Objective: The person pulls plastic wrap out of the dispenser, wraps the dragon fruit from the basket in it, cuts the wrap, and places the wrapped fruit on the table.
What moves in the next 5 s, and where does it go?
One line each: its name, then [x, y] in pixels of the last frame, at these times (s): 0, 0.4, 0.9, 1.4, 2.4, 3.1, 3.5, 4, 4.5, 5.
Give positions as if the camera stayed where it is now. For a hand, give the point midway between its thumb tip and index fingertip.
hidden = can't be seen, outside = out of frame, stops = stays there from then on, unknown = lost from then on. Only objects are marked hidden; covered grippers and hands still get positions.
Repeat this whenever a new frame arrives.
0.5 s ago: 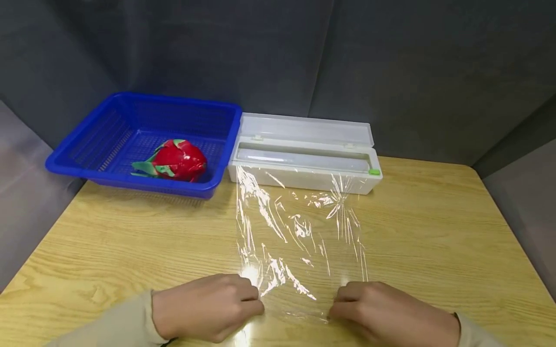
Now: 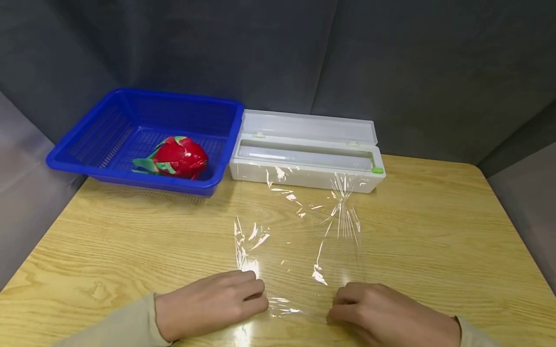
left hand: [266, 301] [267, 298] [265, 291] [258, 289] [254, 293] [255, 293] [260, 289] [257, 268] [252, 241] [241, 222]
right hand: [339, 322] [337, 321] [337, 326] [336, 326] [340, 346] [339, 331] [340, 293] [337, 259] [341, 252] [352, 251]

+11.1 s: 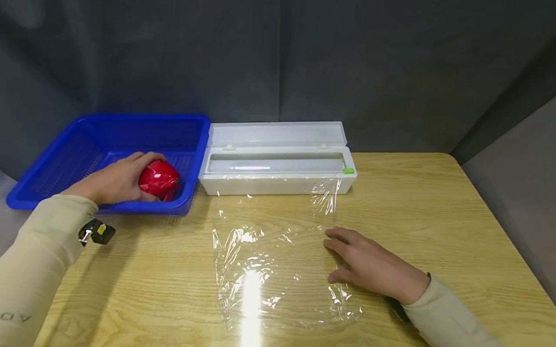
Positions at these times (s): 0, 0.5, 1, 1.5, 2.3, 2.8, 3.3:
red dragon fruit: [152, 180] [141, 168] [135, 162] [134, 157] [145, 157] [159, 166] [170, 171]
left hand: [175, 181] [165, 167] [160, 158] [158, 155] [169, 159] [182, 166] [193, 170]

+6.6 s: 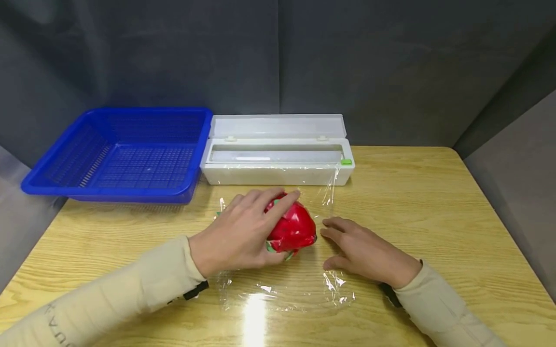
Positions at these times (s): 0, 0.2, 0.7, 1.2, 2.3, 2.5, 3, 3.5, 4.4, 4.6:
red dragon fruit: [281, 227] [285, 230] [287, 234] [287, 238] [300, 243] [300, 241] [302, 245] [300, 246] stops
left hand: [301, 222] [304, 226] [307, 229] [308, 232] [319, 232] [320, 233] [323, 242] [323, 245] [302, 244] [298, 243]

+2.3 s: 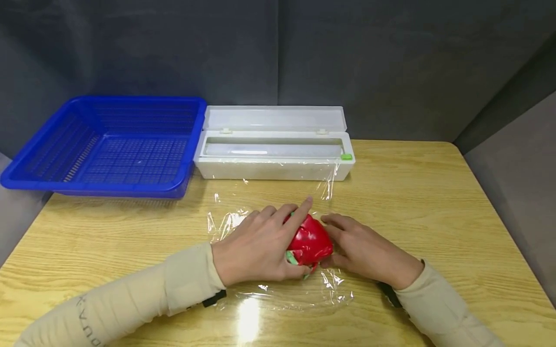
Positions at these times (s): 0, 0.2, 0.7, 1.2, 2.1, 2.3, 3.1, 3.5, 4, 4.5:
left hand: [319, 231] [319, 231] [323, 240] [322, 243] [301, 244] [296, 242] [287, 236] [274, 226] [260, 244] [243, 277]
right hand: [325, 245] [325, 244] [328, 243] [328, 242] [329, 243] [329, 244] [329, 244] [330, 244] [334, 249] [342, 275]

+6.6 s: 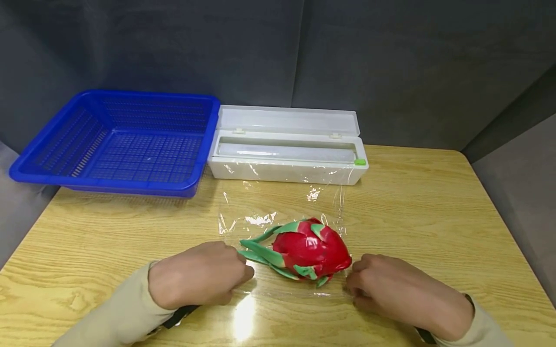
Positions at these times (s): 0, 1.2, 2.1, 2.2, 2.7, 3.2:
left hand: [240, 282] [250, 267] [251, 254] [251, 254] stops
right hand: [364, 299] [365, 278] stops

